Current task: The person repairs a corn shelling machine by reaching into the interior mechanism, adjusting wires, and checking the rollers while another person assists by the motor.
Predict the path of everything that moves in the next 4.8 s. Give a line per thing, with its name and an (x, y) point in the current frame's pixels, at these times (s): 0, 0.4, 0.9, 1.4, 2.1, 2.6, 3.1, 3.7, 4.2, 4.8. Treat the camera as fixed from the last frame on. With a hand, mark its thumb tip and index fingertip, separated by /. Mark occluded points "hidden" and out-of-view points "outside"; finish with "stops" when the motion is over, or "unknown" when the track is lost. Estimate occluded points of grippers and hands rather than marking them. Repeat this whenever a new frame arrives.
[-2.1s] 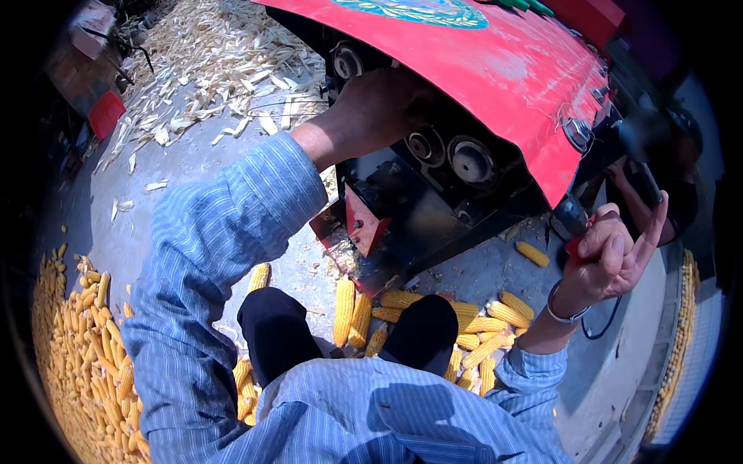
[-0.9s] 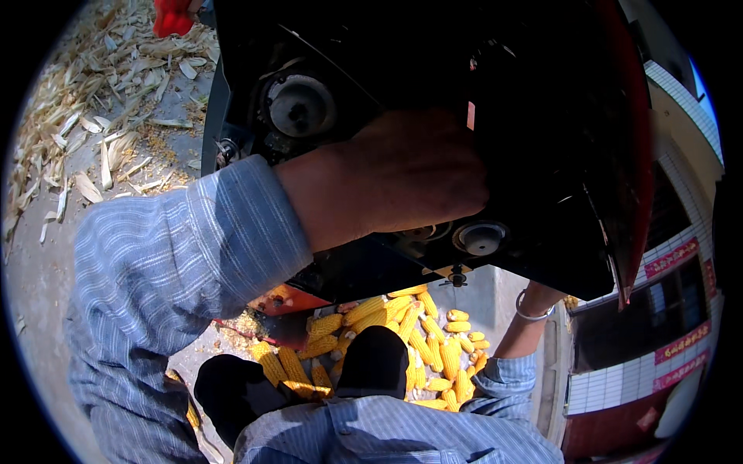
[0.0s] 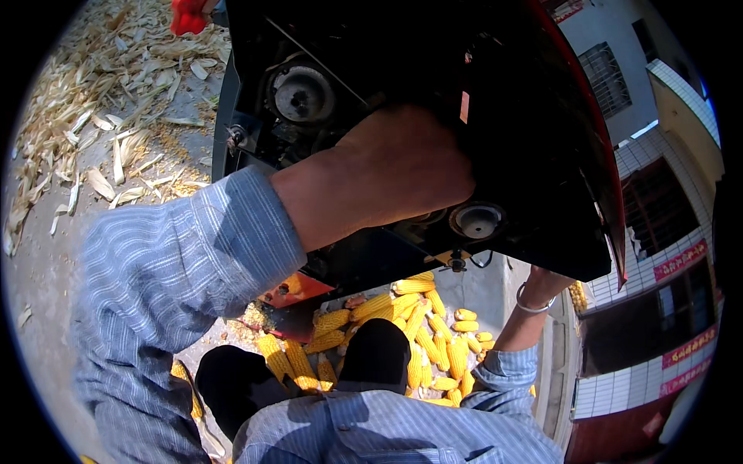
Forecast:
thin bent metal wire hook: (337, 77) (351, 62) (311, 103) (247, 262) (335, 315) (391, 275) (300, 219) (315, 214) (284, 165) (304, 115)
left hand: (430, 169)/(423, 172) (442, 159)/(444, 154) (440, 189)/(442, 179) (346, 325)/(379, 308) (371, 313)/(391, 289) (356, 301)/(390, 265) (437, 217)/(458, 191) (436, 233)/(450, 220) (439, 202)/(452, 185) (444, 179)/(442, 180)
right hand: (563, 243)/(582, 230) (567, 247)/(584, 233) (573, 254)/(589, 239) (420, 325)/(393, 327) (411, 313)/(386, 301) (469, 290)/(413, 258) (503, 319)/(487, 314) (553, 297)/(543, 294) (632, 284)/(635, 237) (595, 273)/(601, 249)

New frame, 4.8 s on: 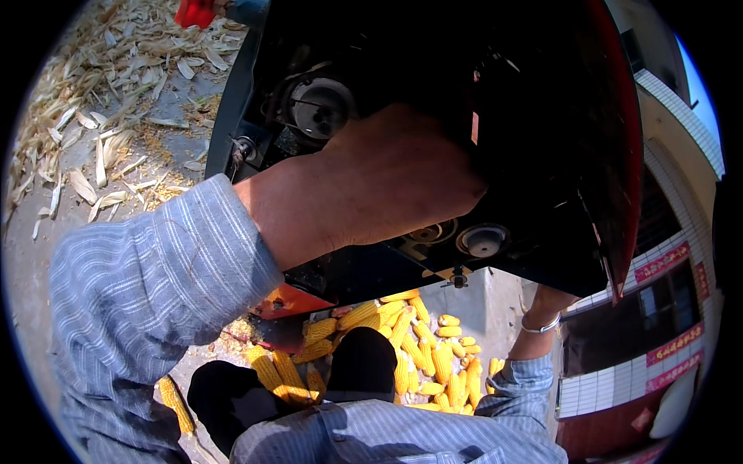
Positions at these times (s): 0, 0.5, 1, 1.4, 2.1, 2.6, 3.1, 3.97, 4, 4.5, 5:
thin bent metal wire hook: (316, 121) (356, 117) (322, 145) (323, 163) hidden hidden (287, 158) (234, 145) (223, 166) (302, 207) (296, 189)
left hand: (444, 183)/(442, 185) (459, 195)/(456, 194) (446, 175)/(452, 169) (445, 201)/(451, 193) (443, 216)/(450, 216) (447, 225)/(458, 213) (431, 202)/(456, 180) (434, 224)/(448, 207) (430, 226)/(444, 212) (446, 232)/(452, 223) (444, 241)/(460, 220)
right hand: (575, 267)/(579, 245) (579, 271)/(578, 245) (580, 273)/(574, 246) (580, 281)/(578, 250) (557, 269)/(580, 258) (553, 265)/(581, 258) (583, 278)/(586, 252) (584, 272)/(585, 250) (584, 272)/(585, 250) (584, 274)/(585, 249) (598, 266)/(590, 248)

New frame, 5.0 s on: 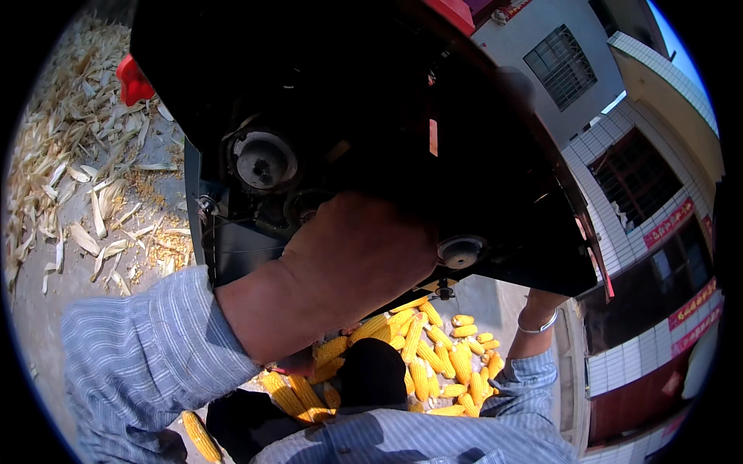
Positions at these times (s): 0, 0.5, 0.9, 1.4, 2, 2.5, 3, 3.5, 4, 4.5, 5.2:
thin bent metal wire hook: (253, 224) (256, 235) (241, 234) (224, 233) (206, 233) (258, 281) (278, 280) (303, 317) (332, 355) (316, 345) (229, 343)
left hand: (408, 250)/(422, 225) (400, 255)/(399, 247) (416, 226)/(414, 220) (404, 238)/(415, 215) (376, 221)/(381, 213) (407, 259)/(411, 242) (425, 244)/(432, 259) (429, 233)/(443, 233) (412, 227)/(413, 231) (364, 249)/(387, 236) (238, 354)/(252, 343)
right hand: (593, 241)/(581, 223) (577, 251)/(577, 234) (584, 253)/(578, 232) (580, 254)/(576, 226) (568, 248)/(572, 227) (577, 250)/(575, 219) (583, 254)/(574, 228) (578, 250)/(572, 224) (578, 246)/(570, 237) (573, 252)/(558, 252) (578, 247)/(562, 240)

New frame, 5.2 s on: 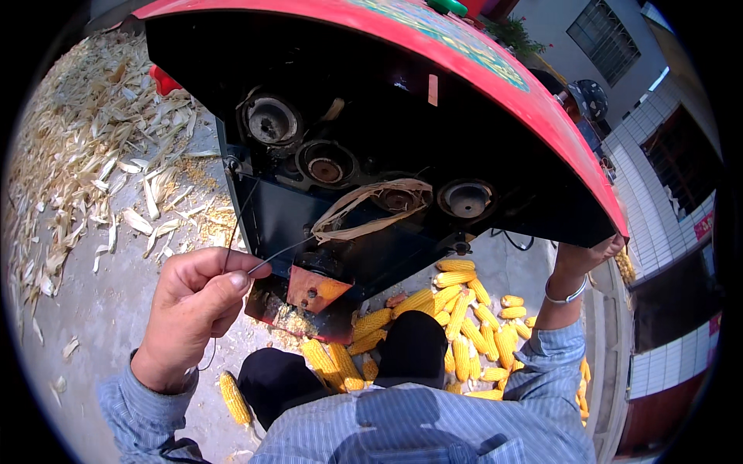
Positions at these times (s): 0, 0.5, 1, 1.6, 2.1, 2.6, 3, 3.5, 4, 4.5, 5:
thin bent metal wire hook: (241, 267) (183, 267) (217, 262) (289, 185) (312, 206) (307, 170) (331, 168) (361, 166) (389, 165) (418, 158) (446, 151)
folded strip of dry corn husk: (369, 206) (210, 246) hidden hidden hidden hidden hidden hidden hidden hidden hidden
left hand: (246, 274)/(264, 273) (179, 283)/(185, 274) (211, 271)/(219, 243) (408, 175)/(408, 167) (425, 194)/(426, 184) (440, 172)/(447, 153) (435, 180)/(446, 161) (437, 140)/(446, 139) (360, 181)/(377, 174) (485, 146)/(496, 101) (473, 159)/(477, 131)
right hand: (608, 205)/(590, 199) (530, 278)/(527, 251) (419, 292)/(414, 285) (646, 207)/(635, 149) (568, 150)/(587, 110) (544, 160)/(582, 110) (586, 179)/(575, 115) (586, 176)/(575, 115) (555, 161)/(576, 116) (584, 165)/(564, 112) (604, 182)/(563, 116)

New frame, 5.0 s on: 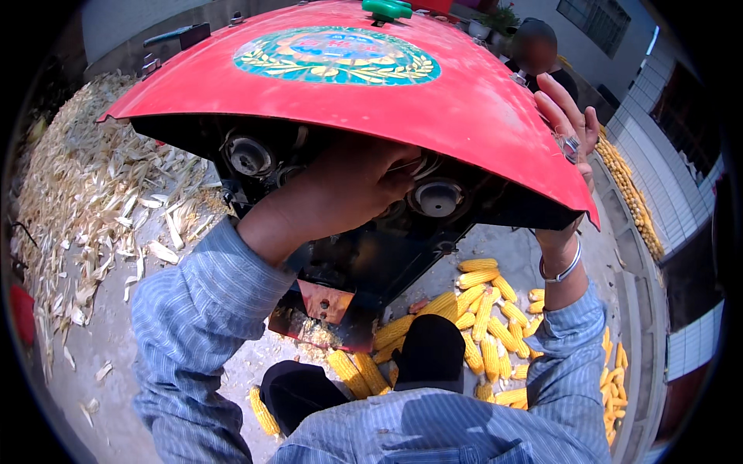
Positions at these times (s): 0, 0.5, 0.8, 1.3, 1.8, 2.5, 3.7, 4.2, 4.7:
thin bent metal wire hook: (397, 167) (303, 195) (269, 288) (297, 281) (323, 274) hidden hidden (241, 200) (241, 222)
thin curled corn husk strands: (425, 172) (367, 199) hidden hidden hidden hidden hidden hidden hidden
left hand: (425, 170)/(429, 139) (332, 225)/(327, 228) (260, 312)/(264, 293) (387, 168)/(381, 159) (322, 290)/(317, 277) (365, 179)/(380, 142) (406, 174)/(410, 154) (365, 180)/(368, 164) (386, 173)/(403, 153)
right hand: (578, 166)/(524, 99) (548, 150)/(535, 93) (536, 157)/(535, 98) (548, 159)/(530, 96) (588, 176)/(556, 91) (595, 170)/(580, 104) (549, 162)/(581, 125) (567, 158)/(587, 125) (565, 177)/(587, 144)

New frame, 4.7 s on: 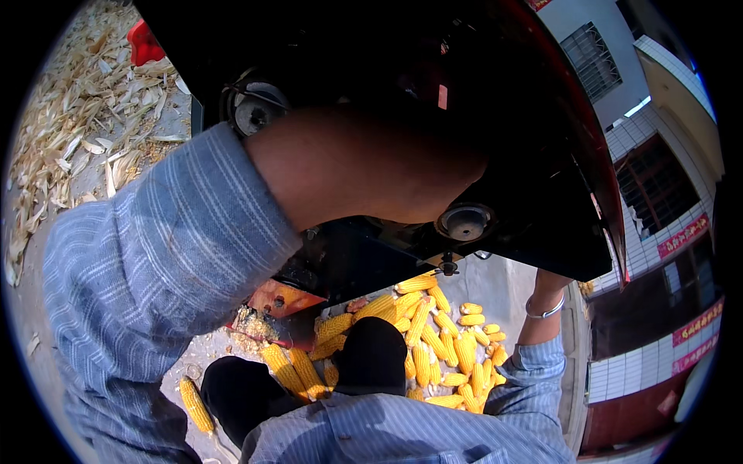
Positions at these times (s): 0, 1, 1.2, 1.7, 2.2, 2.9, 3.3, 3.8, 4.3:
thin bent metal wire hook: (224, 217) (230, 302) (273, 314) (292, 318) (285, 344) hidden hidden hidden hidden
left hand: (413, 185)/(437, 167) (364, 275)/(382, 231) (380, 281)/(398, 244) (285, 330)/(296, 311) (284, 361)/(292, 345) (266, 372)/(268, 359) (255, 368)/(257, 357) (261, 344)/(266, 327) (244, 346)/(243, 333)
right hand: (564, 227)/(586, 202) (599, 241)/(595, 202) (584, 246)/(582, 208) (382, 325)/(399, 289) (378, 280)/(406, 232) (355, 295)/(404, 234) (349, 317)/(397, 260) (338, 309)/(398, 254) (344, 267)/(386, 210)

